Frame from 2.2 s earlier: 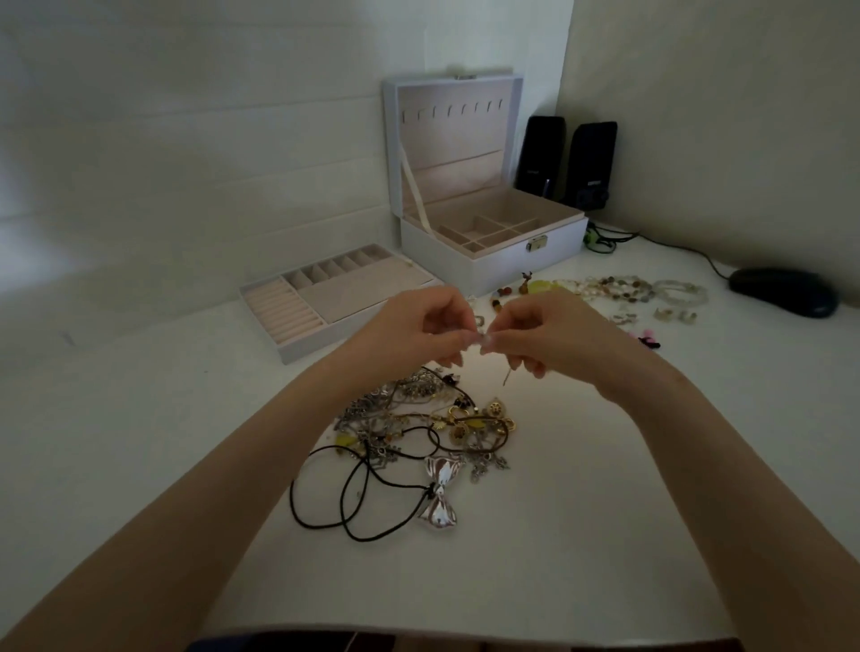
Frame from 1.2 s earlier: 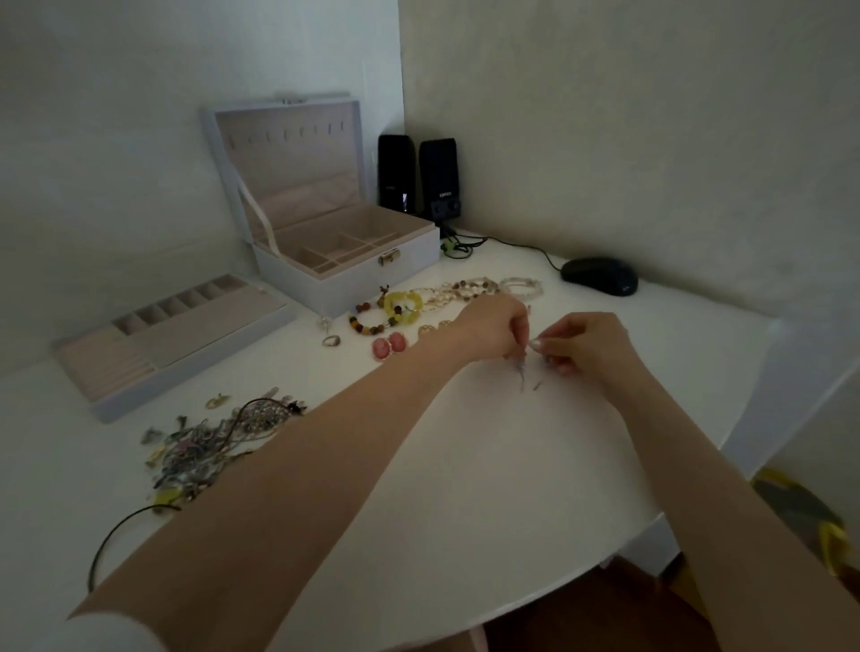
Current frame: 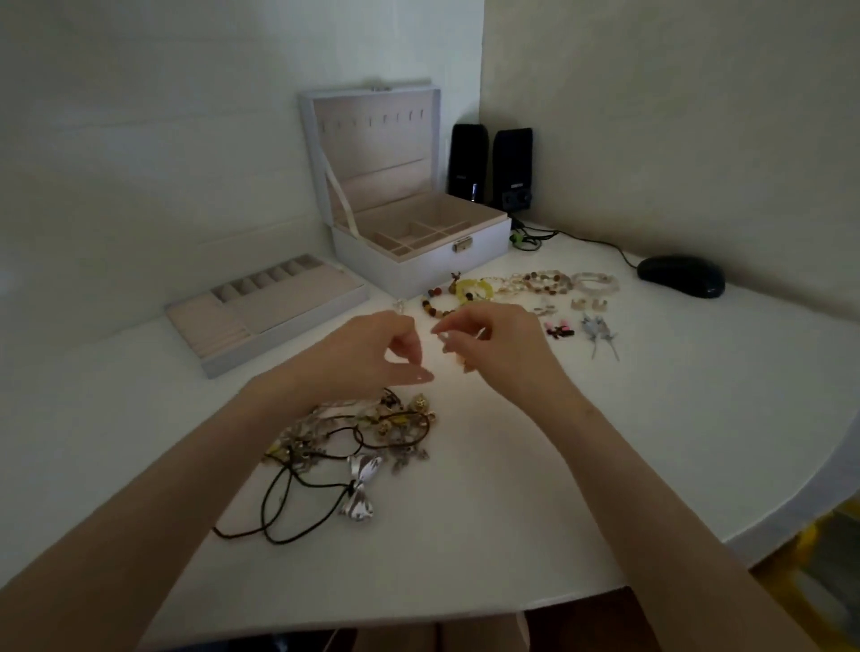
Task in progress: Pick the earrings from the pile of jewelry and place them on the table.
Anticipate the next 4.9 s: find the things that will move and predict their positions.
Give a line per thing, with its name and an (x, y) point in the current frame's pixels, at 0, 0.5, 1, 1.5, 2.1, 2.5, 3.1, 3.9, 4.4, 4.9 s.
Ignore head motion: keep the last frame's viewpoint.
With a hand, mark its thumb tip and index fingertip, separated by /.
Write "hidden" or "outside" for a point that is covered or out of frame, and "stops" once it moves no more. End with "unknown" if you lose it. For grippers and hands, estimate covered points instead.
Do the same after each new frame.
yellow petal earring: (274, 450) (274, 450) (274, 450) (274, 450) (274, 450) hidden hidden (284, 383) (391, 374) (605, 347)
yellow petal earring: (399, 418) (399, 418) (399, 418) (399, 418) (399, 418) (391, 409) (377, 395) (355, 389) (411, 365) (645, 354)
left hand: (435, 377)/(421, 364) (345, 393)/(342, 377) (329, 394)/(330, 380) (331, 385)/(338, 371) (341, 386)/(337, 381) (289, 448)/(279, 434) (280, 465)/(261, 439) (297, 370)/(286, 373) (393, 369)/(380, 373) (603, 338)/(598, 343)
right hand: (442, 334)/(433, 332) (360, 382)/(359, 376) (368, 390)/(369, 390) (388, 384)/(374, 377) (368, 422)/(368, 407) (368, 439)/(374, 421) (361, 393)/(368, 385) (360, 392)/(358, 385) (415, 355)/(401, 344) (644, 353)/(643, 340)

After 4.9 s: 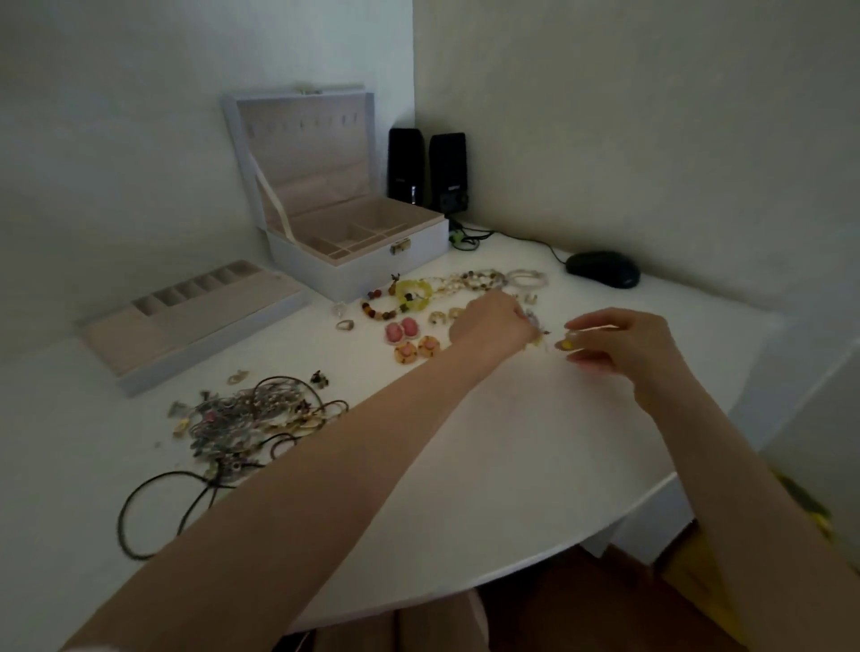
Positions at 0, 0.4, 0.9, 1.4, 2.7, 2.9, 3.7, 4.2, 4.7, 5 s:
yellow petal earring: (536, 337) (550, 317) stops
yellow petal earring: (568, 341) (576, 319) (564, 312) stops
oval silver and gold earring: hidden hidden hidden hidden (328, 416) (306, 382) (358, 379) (396, 377) (427, 373) (426, 380)
oval silver and gold earring: hidden hidden hidden hidden (339, 431) (350, 402) (355, 401) (423, 359) (440, 369) (440, 372)
left hand: (533, 329)/(529, 334) (547, 313)/(530, 297) (536, 311)/(521, 290) (529, 290)/(516, 295) (319, 423)/(304, 424) (306, 380)/(292, 385) (350, 364)/(351, 371) (388, 370)/(384, 374) (421, 373)/(416, 367) (418, 371)/(406, 363)
right hand: (569, 341)/(568, 329) (579, 309)/(580, 303) (566, 304)/(566, 301) (574, 297)/(563, 294) (334, 432)/(342, 411) (355, 406)/(352, 391) (359, 396)/(367, 394) (424, 351)/(429, 360) (444, 362)/(458, 372) (445, 360)/(457, 369)

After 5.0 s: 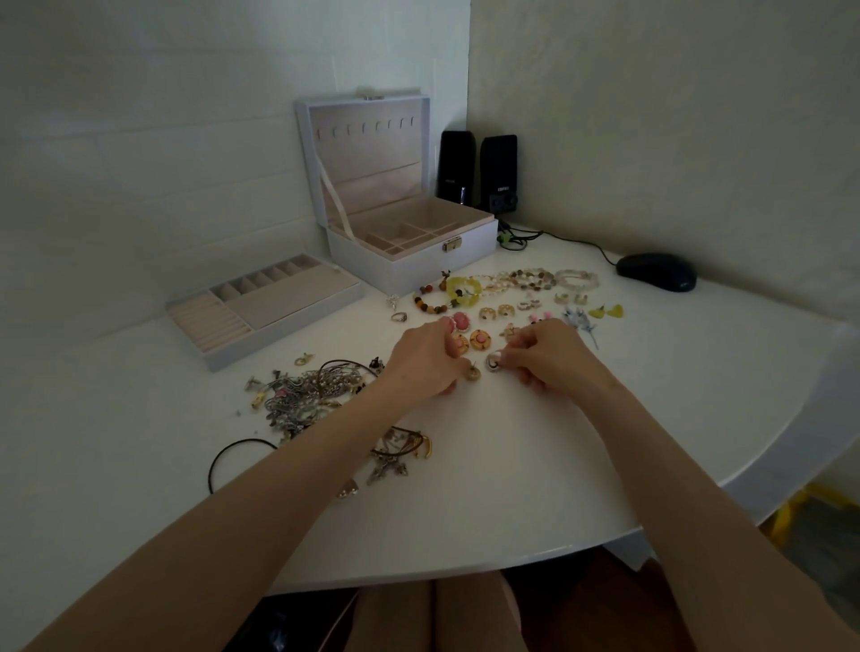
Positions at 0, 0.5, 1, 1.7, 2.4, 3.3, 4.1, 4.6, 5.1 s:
gold hoop earring: hidden hidden hidden hidden (341, 392) (486, 381) (528, 361) (525, 356) (521, 357)
gold hoop earring: (425, 448) (425, 448) (425, 448) (425, 448) (398, 425) (517, 384) (549, 357) (540, 352) (535, 353)
left hand: (469, 363)/(458, 355) (471, 360)/(466, 349) (468, 346)/(465, 350) (449, 351)/(439, 360) (345, 393)/(340, 392) (492, 379)/(478, 379) (535, 355)/(525, 340) (521, 345)/(512, 327) (353, 395)/(346, 388)
right hand: (494, 354)/(507, 363) (493, 348)/(504, 358) (492, 352)/(498, 354) (478, 353)/(483, 351) (421, 430)/(415, 420) (516, 383)/(523, 379) (544, 358)/(538, 351) (543, 351)/(531, 335) (399, 386)/(393, 377)

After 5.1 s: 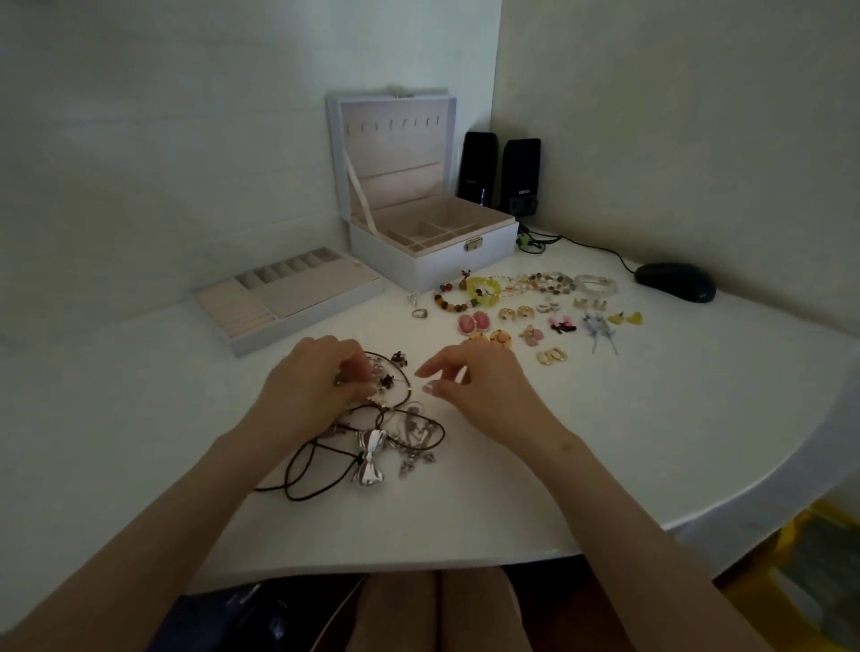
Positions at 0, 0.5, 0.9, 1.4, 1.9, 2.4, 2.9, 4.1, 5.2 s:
black flower dangling earring: (386, 382) (379, 352) (374, 328) (419, 330) (572, 362) (619, 362) (632, 333) (640, 330) (631, 331)
black flower dangling earring: (399, 359) (399, 357) (400, 338) (438, 327) (584, 339) (644, 364) (646, 330) (654, 339) (640, 328)
left hand: (376, 387)/(370, 380) (397, 377)/(389, 363) (382, 324)/(377, 322) (428, 331)/(424, 325) (586, 374)/(573, 358) (634, 368)/(621, 353) (643, 333)/(628, 322) (638, 321)/(625, 319) (393, 377)/(384, 367)
right hand: (422, 380)/(416, 371) (408, 356)/(390, 346) (405, 343)/(398, 335) (438, 328)/(432, 311) (586, 352)/(583, 338) (636, 362)/(636, 355) (641, 336)/(641, 324) (661, 341)/(652, 336) (403, 373)/(401, 364)

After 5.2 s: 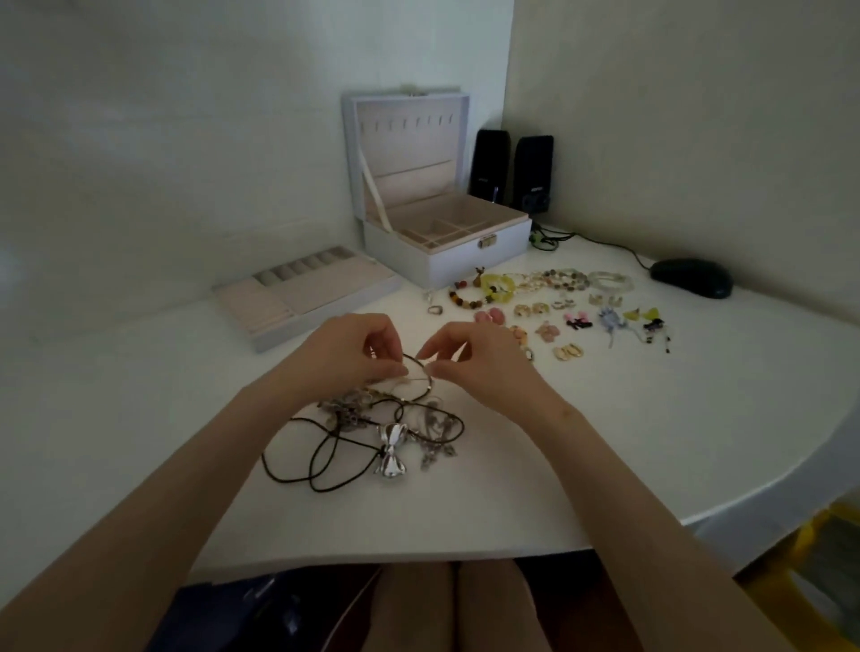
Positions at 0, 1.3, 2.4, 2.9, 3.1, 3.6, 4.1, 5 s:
small pale earring: (296, 368) (296, 368) (414, 364) (521, 377) (523, 384) stops
small pale earring: hidden (405, 360) (451, 365) (533, 374) (537, 375) (539, 383) (538, 381) (536, 389)
left hand: (412, 372)/(404, 362) (283, 361)/(291, 354) (416, 356)/(416, 356) (519, 379)/(517, 372) (526, 387)/(523, 375) (535, 393)/(530, 386) (535, 382)/(525, 378) (343, 337)/(334, 333)
right hand: (422, 368)/(420, 359) (413, 359)/(413, 357) (450, 361)/(451, 353) (531, 375)/(533, 373) (533, 375)/(534, 371) (541, 377)/(531, 367) (550, 383)/(535, 375) (384, 329)/(376, 329)

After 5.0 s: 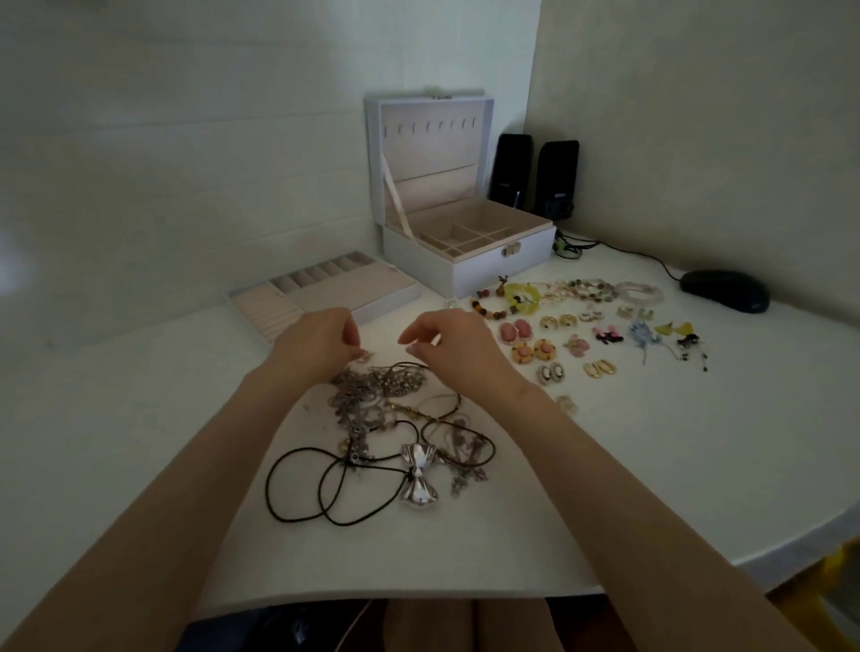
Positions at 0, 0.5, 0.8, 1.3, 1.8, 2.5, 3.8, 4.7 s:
small loop drop earring: hidden hidden hidden (353, 438) (412, 394) (618, 440) (606, 398) (604, 393)
small loop drop earring: hidden hidden hidden (387, 406) (429, 375) (632, 400) (628, 398) (622, 388)
left hand: (364, 348)/(356, 343) (345, 383)/(339, 365) (358, 373)/(345, 360) (358, 440)/(352, 433) (417, 392)/(407, 388) (621, 423)/(614, 421) (596, 385)/(611, 384) (597, 382)/(599, 367)
right hand: (408, 341)/(399, 341) (370, 348)/(384, 344) (399, 384)/(396, 371) (384, 394)/(384, 389) (420, 368)/(432, 370) (620, 386)/(638, 394) (624, 368)/(627, 368) (631, 389)/(624, 365)

